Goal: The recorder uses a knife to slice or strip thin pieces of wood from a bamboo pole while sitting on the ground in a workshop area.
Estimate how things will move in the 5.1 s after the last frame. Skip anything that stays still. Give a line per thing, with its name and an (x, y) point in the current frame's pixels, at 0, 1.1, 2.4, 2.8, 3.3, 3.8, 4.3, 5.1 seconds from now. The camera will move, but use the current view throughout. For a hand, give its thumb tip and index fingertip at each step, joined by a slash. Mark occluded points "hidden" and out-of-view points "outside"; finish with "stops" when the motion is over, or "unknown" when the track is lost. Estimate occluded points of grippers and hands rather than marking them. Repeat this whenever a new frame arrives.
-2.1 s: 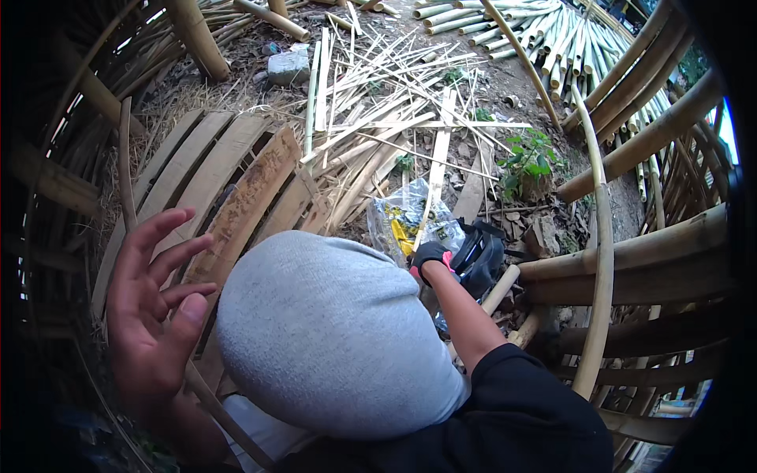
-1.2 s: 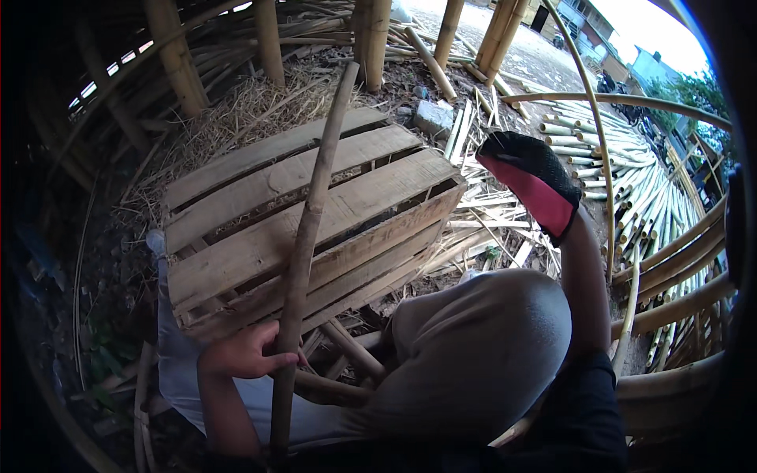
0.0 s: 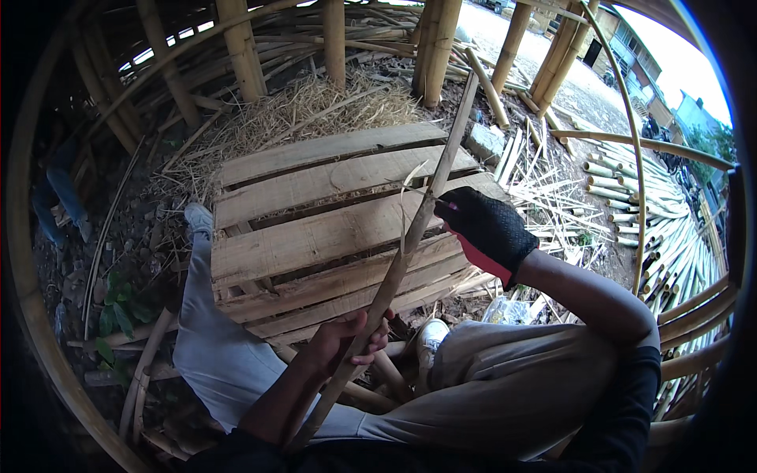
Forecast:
long split bamboo strip: (402, 258) (382, 255) (418, 250) (426, 258) (422, 256) (421, 260) (424, 261) (403, 252)
knife with pink handle: (447, 206) hidden (472, 193) stops
clear plastic bag with yellow contents: (509, 311) (509, 311) (509, 311) (511, 332) (507, 326) (511, 327) (507, 320) (517, 295)
left hand: (364, 308)/(391, 317) (362, 320)/(365, 314) (362, 312)/(361, 299) (357, 309)/(354, 296) (357, 312)/(353, 298) (355, 321)/(352, 304) (353, 324)/(353, 309) (366, 319)/(369, 312)
right hand: (443, 219)/(445, 206) (617, 93)/(617, 104) (502, 341)/(515, 338) (477, 372)/(489, 368) (477, 371)/(490, 364) (481, 369)/(495, 359) (494, 368)/(506, 358) (509, 306)/(523, 297)

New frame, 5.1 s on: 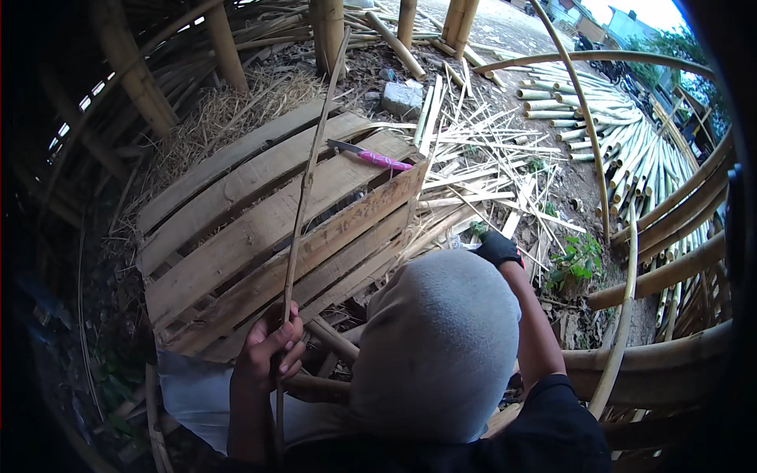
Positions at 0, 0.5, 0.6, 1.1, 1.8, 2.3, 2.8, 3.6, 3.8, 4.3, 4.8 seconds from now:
long split bamboo strip: (295, 246) (275, 251) (272, 254) (280, 256) (299, 265) (300, 270) (305, 271) (291, 270) stops
knife with pink handle: (370, 156) (373, 145) (368, 140) (276, 255) (299, 214) (306, 251) (323, 185) (297, 211) (293, 267) (300, 229) (291, 251)
clear plastic bag with yellow contents: (464, 245) (430, 270) stops
left hand: (286, 323)/(293, 314) (265, 318)/(283, 316) (268, 318)/(285, 317) (270, 301)/(292, 302) (285, 294)/(311, 320) (291, 298)/(315, 317) (302, 300)/(319, 318) (280, 319)/(309, 327) (278, 305)/(305, 325) (274, 298)/(299, 326) (281, 301)/(304, 327)
right hand: (465, 257)/(479, 242) (379, 161)/(389, 153) (385, 157)/(392, 155) (288, 263)/(302, 249) (302, 200)/(332, 204) (303, 240)/(316, 234) (326, 182)/(349, 184) (311, 227)/(309, 217) (313, 267)/(306, 267) (308, 240)/(319, 232) (310, 244)/(316, 235)

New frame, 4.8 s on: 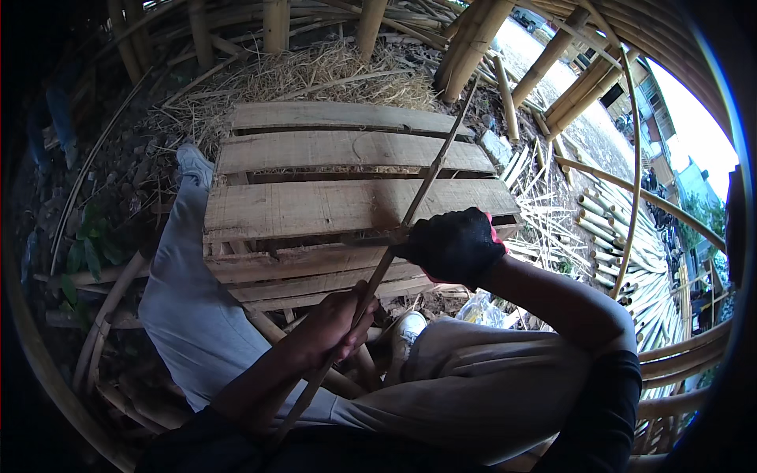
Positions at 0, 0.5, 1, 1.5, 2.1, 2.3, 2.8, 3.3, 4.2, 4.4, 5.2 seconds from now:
long split bamboo strip: (388, 254) (389, 254) (393, 250) (391, 245) (394, 240) (390, 248) (393, 248) (396, 246) (393, 240) (396, 237) (401, 237)
knife with pink handle: (400, 240) (408, 235) (411, 234) (410, 222) (441, 189) (444, 180) (412, 228) (432, 205) (441, 191) (437, 182) (470, 167)
left hand: (363, 279)/(372, 312) (363, 273)/(371, 307) (372, 259)/(376, 294) (365, 265)/(372, 297) (362, 263)/(365, 297) (366, 265)/(374, 297) (367, 265)/(373, 302) (368, 260)/(369, 298) (365, 256)/(372, 289) (366, 260)/(373, 293) (368, 254)/(376, 288)
right hand: (415, 242)/(418, 236) (422, 236)/(422, 235) (423, 245)/(422, 235) (419, 238)/(423, 230) (441, 205)/(450, 205) (450, 196)/(452, 197) (418, 245)/(411, 237) (434, 220)/(427, 207) (437, 208)/(436, 199) (441, 197)/(436, 185) (455, 178)/(463, 181)

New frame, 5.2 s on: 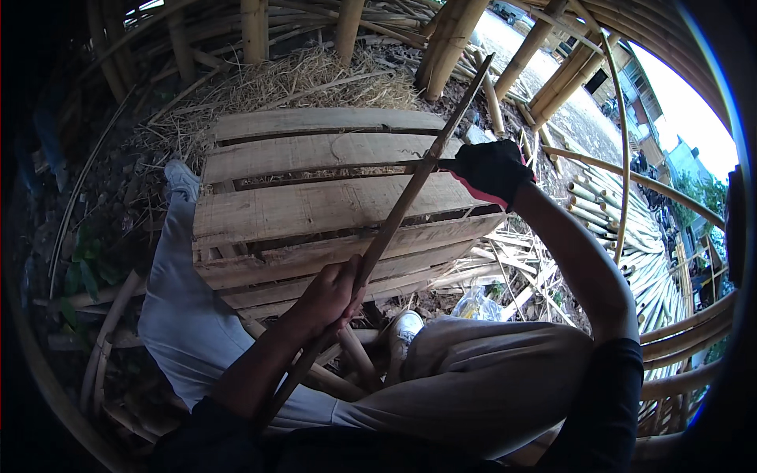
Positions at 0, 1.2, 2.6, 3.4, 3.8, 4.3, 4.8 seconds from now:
knife with pink handle: (447, 163) (407, 196) (461, 140) (413, 194) (402, 216) (419, 164) (378, 251)
right hand: (433, 175)/(442, 177) (402, 212)/(420, 218) (465, 132)/(478, 160) (420, 181)/(441, 211) (413, 193)/(433, 215) (437, 146)/(455, 168) (387, 226)/(413, 242)

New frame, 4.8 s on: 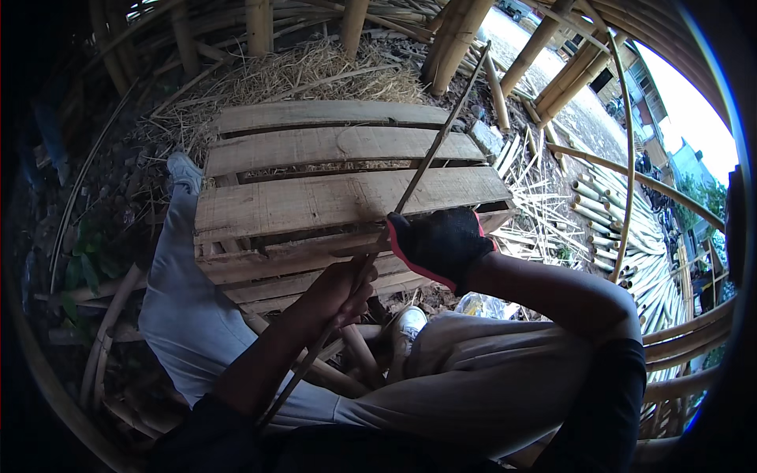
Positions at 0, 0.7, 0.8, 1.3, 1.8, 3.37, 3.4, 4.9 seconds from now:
knife with pink handle: (386, 246) (416, 188) (412, 189) (431, 176) (424, 168) (454, 154) (436, 165) (444, 163)
right hand: (395, 221)/(421, 238) (419, 177)/(444, 202) (419, 182)/(442, 210) (436, 163)/(454, 185) (425, 166)/(448, 193) (452, 142)/(469, 175) (437, 155)/(455, 188) (440, 156)/(459, 190)

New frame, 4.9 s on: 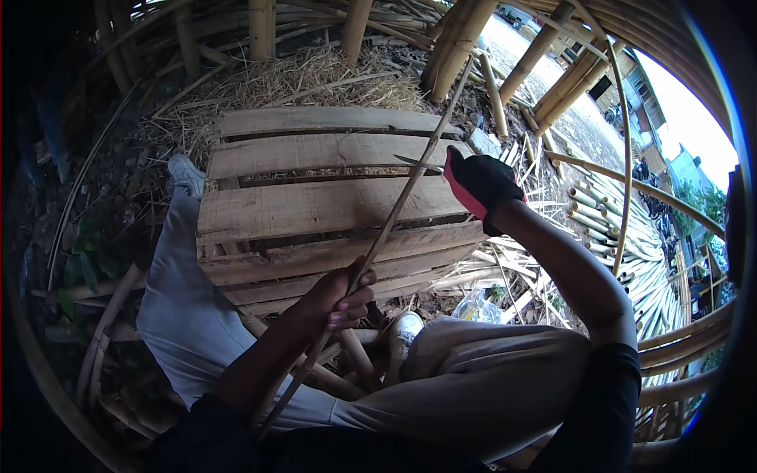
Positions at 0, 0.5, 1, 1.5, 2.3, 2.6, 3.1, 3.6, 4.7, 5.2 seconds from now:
long split bamboo strip: (378, 245) (380, 244) (386, 240) (384, 234) (397, 230) (394, 231) (387, 242) (394, 229) (394, 245) (385, 243)
knife with pink handle: (442, 169) (410, 204) (397, 229) (389, 224) (446, 169) (379, 267) (414, 199) (386, 249) (465, 161) (393, 232)
left hand: (357, 253)/(361, 284) (362, 254)/(366, 291) (362, 258)/(371, 292) (358, 259)/(371, 289) (351, 286)/(351, 316) (352, 278)/(356, 313) (356, 285)/(356, 319) (354, 274)/(357, 315) (360, 279)/(360, 314) (352, 268)/(355, 311)
right hand: (439, 162)/(457, 196) (417, 188)/(437, 220) (409, 195)/(433, 225) (380, 243)/(372, 243) (434, 178)/(440, 202) (373, 277)/(406, 280) (404, 219)/(431, 231) (394, 245)/(418, 246) (460, 151)/(474, 182) (413, 189)/(437, 219)

